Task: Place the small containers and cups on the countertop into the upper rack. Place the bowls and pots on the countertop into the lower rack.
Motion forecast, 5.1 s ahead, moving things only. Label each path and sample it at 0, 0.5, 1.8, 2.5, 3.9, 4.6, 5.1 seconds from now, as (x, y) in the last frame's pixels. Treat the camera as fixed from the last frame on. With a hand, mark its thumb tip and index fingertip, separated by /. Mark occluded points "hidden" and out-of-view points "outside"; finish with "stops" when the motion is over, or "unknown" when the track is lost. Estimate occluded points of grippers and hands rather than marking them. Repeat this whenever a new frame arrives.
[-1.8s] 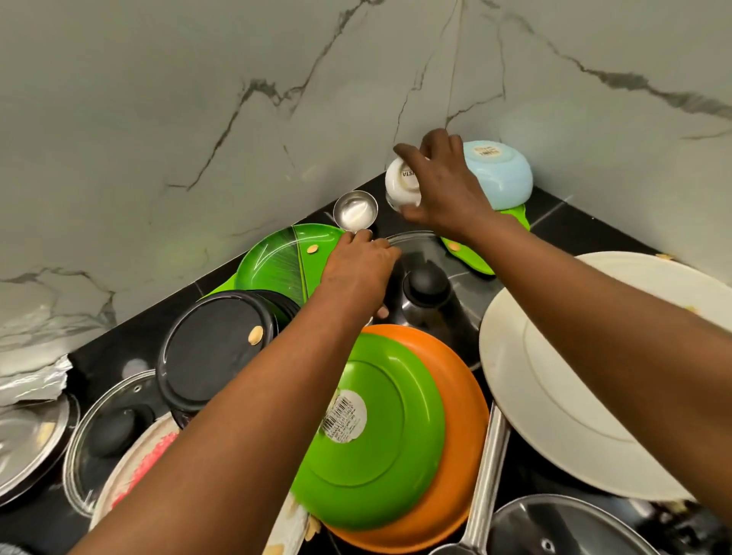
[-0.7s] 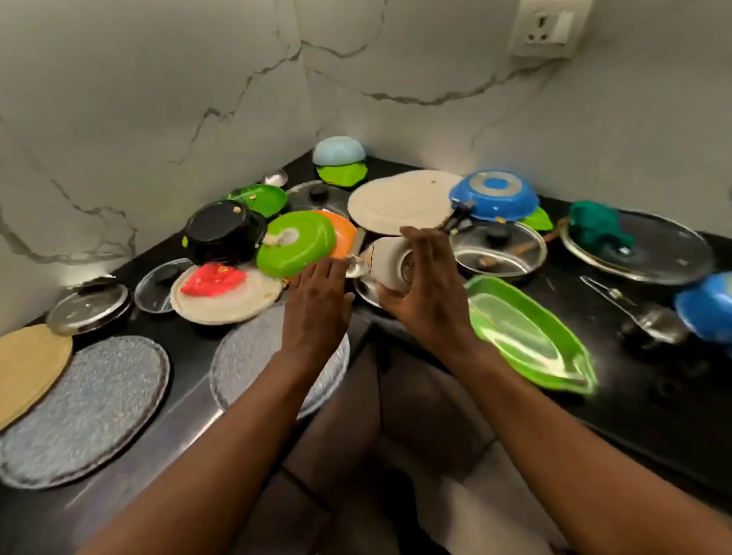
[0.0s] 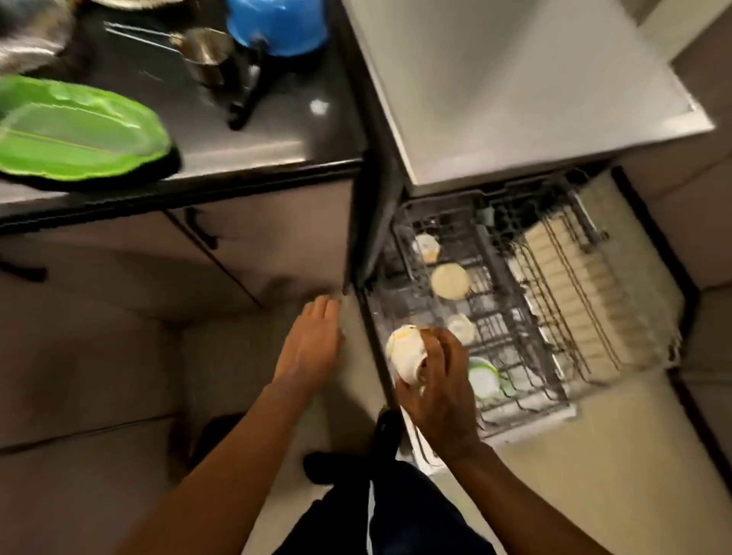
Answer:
small white cup: (409, 352) (537, 365) hidden hidden hidden hidden hidden
left hand: (338, 334)/(336, 308) (460, 365)/(473, 339) (428, 371)/(449, 342) (147, 343)/(131, 312) outside outside outside
right hand: (400, 381)/(422, 332) (525, 386)/(550, 348) (513, 361)/(511, 347) (271, 311)/(264, 289) outside outside outside

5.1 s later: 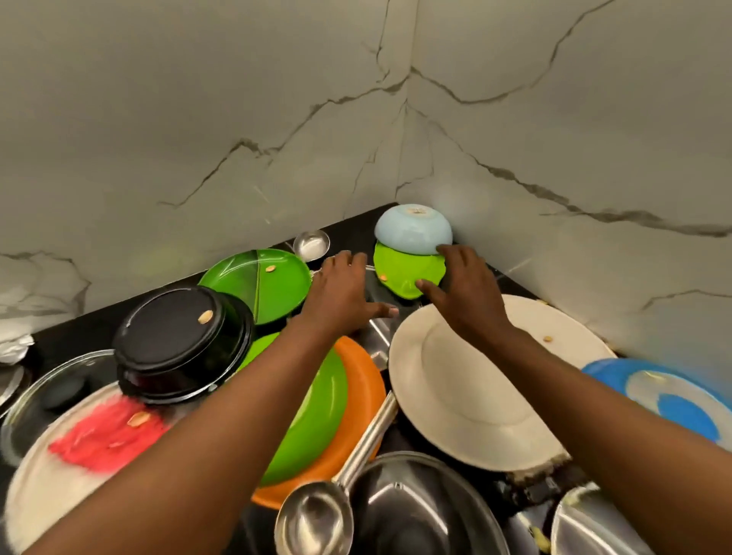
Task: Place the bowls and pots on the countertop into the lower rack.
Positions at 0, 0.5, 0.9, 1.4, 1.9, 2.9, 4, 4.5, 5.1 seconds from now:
light blue bowl: (413, 229) (408, 229) (423, 242) (459, 240) (619, 428) hidden hidden hidden hidden
left hand: (394, 312)/(363, 256) (415, 308)/(376, 276) (417, 303)/(375, 276) (419, 287)/(388, 262) (490, 408)/(461, 366) unknown
right hand: (421, 283)/(440, 250) (394, 237)/(412, 203) (403, 251)/(424, 208) (436, 288)/(470, 193) (572, 519)/(688, 371) unknown

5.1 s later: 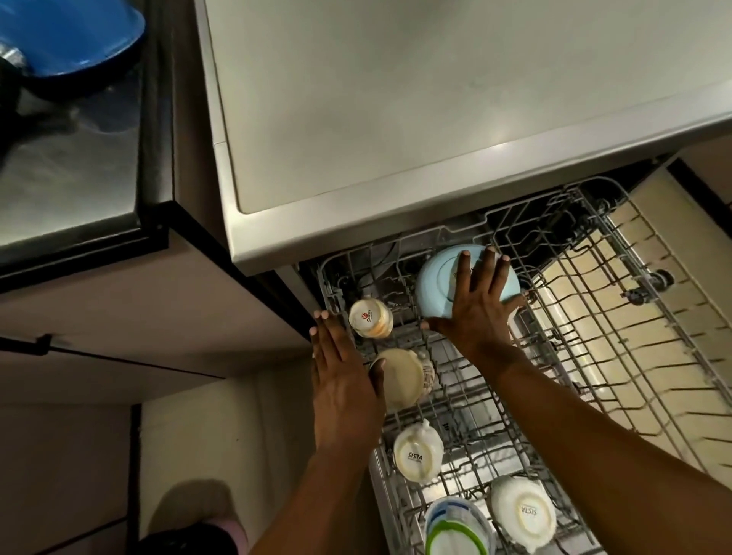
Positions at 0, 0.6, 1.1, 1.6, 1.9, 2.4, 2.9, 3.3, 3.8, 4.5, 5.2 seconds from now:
left hand: (382, 359)/(327, 315) (361, 387)/(330, 349) outside outside outside unknown
right hand: (420, 322)/(470, 253) (488, 401)/(500, 373) outside/(319, 552) outside outside outside unknown

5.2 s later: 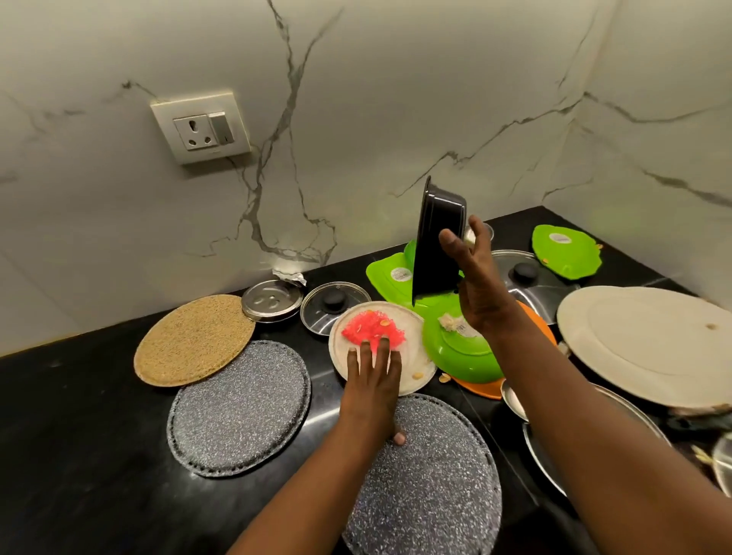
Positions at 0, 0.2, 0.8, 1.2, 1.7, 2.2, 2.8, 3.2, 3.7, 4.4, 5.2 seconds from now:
black plastic container: (439, 241) (463, 281) outside hidden hidden hidden hidden hidden hidden hidden hidden
left hand: (398, 436)/(391, 347) (391, 454)/(399, 411) outside outside unknown
right hand: (433, 239)/(460, 218) (455, 289)/(488, 249) outside unknown

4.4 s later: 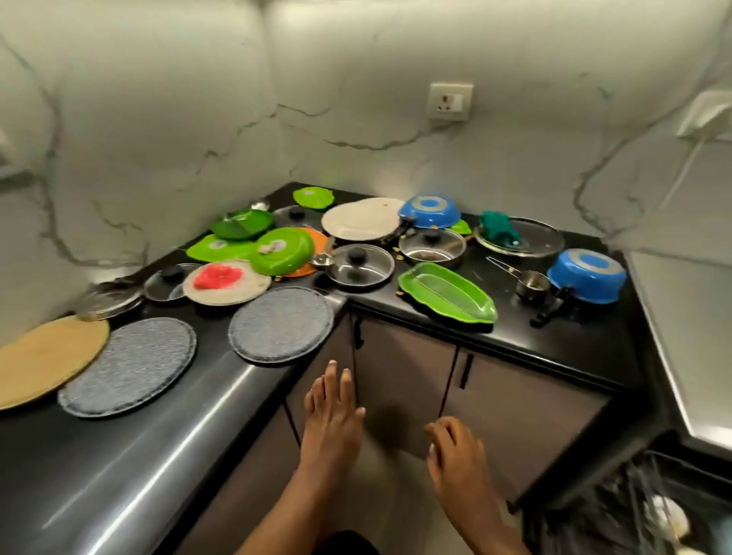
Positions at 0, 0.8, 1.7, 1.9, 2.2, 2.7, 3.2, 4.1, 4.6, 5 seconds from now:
smaller white plate: (359, 221) (359, 221) (359, 221) (359, 221) (359, 221) (359, 221) (349, 212) (295, 204) stops
blue frying pan: (430, 211) (430, 211) (430, 211) (430, 211) (430, 211) (430, 211) (430, 211) (373, 200) stops
left hand: (362, 422)/(346, 380) (336, 326)/(312, 310) (323, 311)/(292, 304) (302, 249)/(298, 251) (353, 232)/(346, 220) (369, 233)/(377, 220) (342, 227)/(342, 218) (347, 225)/(349, 216) (407, 232)/(407, 221) (392, 237)/(393, 217)
right hand: (430, 465)/(423, 439) (437, 320)/(435, 305) (370, 258)/(366, 252) (384, 239)/(381, 229) (408, 236)/(409, 227) (462, 241)/(456, 237) (449, 210)/(452, 221) (400, 207)/(398, 205) (527, 217)/(527, 215) (453, 215)/(448, 211)

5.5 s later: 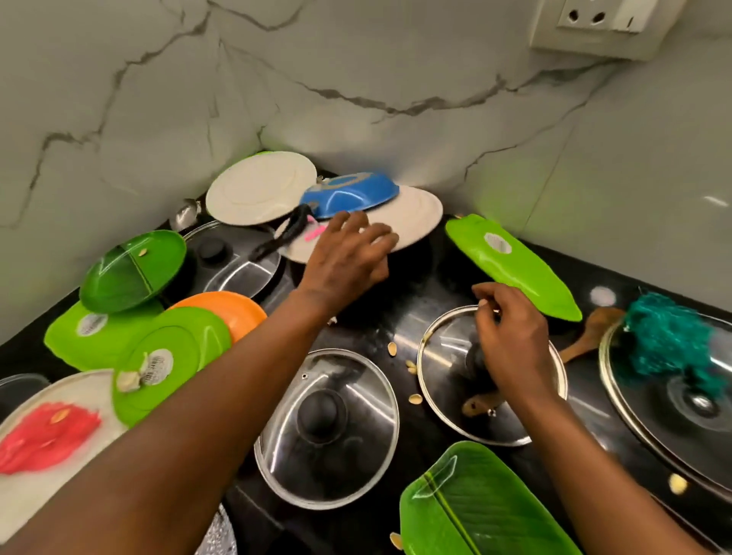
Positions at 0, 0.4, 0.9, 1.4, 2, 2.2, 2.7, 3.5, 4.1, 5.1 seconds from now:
round steel container: outside outside outside outside outside outside outside (29, 534) outside hidden
large white plate: (360, 224) (347, 239) (348, 245) (348, 245) (348, 245) (348, 245) (348, 245) (348, 245) (348, 245) hidden
left hand: (378, 254)/(388, 239) (369, 284)/(374, 282) (338, 299)/(350, 286) (57, 434)/(43, 418) outside outside outside outside outside outside
right hand: (484, 303)/(476, 288) (474, 327)/(464, 310) (390, 308)/(388, 295) (195, 390)/(188, 375) outside outside outside outside outside unknown

